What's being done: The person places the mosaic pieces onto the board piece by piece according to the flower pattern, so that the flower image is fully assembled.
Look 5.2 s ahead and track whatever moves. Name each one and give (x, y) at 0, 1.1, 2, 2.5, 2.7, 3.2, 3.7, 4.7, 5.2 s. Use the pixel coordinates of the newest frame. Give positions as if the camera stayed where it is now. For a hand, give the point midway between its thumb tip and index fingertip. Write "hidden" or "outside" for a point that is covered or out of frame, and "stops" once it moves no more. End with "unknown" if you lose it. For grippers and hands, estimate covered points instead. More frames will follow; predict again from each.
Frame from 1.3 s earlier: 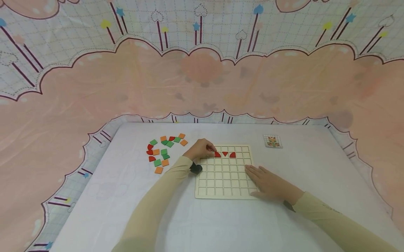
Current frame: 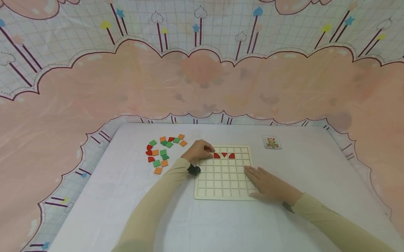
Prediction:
orange square tile: (183, 143) (184, 144) (184, 147) (184, 147) (185, 147) (199, 150) (211, 158) (216, 162) (217, 162)
left hand: (210, 154) (180, 144) (181, 147) (180, 148) (182, 147) (195, 150) (207, 159) (211, 161) (212, 162)

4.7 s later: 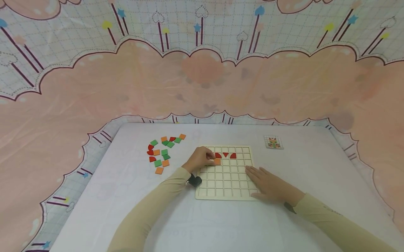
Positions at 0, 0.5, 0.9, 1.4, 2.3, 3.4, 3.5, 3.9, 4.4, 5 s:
orange square tile: (182, 137) (182, 137) (182, 137) (182, 137) (182, 137) (184, 138) (186, 138) (189, 141) stops
left hand: (212, 161) (213, 162) (213, 162) (212, 160) (179, 134) (181, 137) (182, 138) (187, 141) stops

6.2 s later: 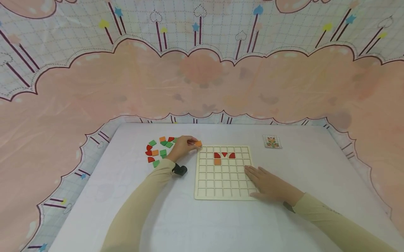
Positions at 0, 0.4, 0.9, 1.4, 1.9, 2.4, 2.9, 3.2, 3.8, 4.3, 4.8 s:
orange square tile: (198, 144) (210, 147) (221, 156) (225, 160) stops
left hand: (195, 145) (206, 149) (217, 158) (221, 160) (221, 161) (220, 162) (210, 157) (195, 150) (165, 146) (153, 149) (152, 153)

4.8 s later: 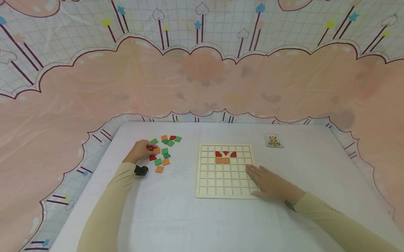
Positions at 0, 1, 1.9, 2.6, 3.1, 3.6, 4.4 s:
orange square tile: (157, 150) (157, 150) (163, 146) (186, 147) (207, 150) (221, 152) (231, 157)
left hand: (153, 151) (154, 151) (159, 147) (182, 147) (203, 150) (217, 154) (227, 158)

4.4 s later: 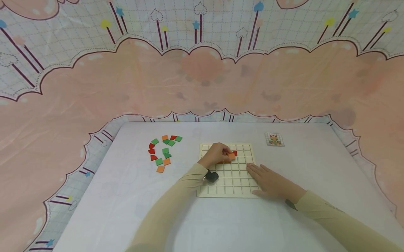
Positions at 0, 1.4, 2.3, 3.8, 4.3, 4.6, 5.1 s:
left hand: (228, 157) (229, 159) (199, 144) (161, 135) (161, 135) (160, 137) (158, 139)

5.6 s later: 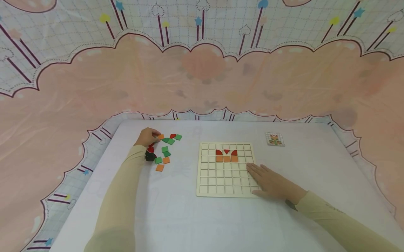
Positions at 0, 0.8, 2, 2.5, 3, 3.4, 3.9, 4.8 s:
orange square tile: (160, 137) (161, 137) (173, 140) (192, 146) (211, 154) (222, 159) (226, 163) (227, 166)
left hand: (156, 138) (157, 138) (169, 141) (187, 147) (207, 155) (217, 160) (223, 163) (221, 166)

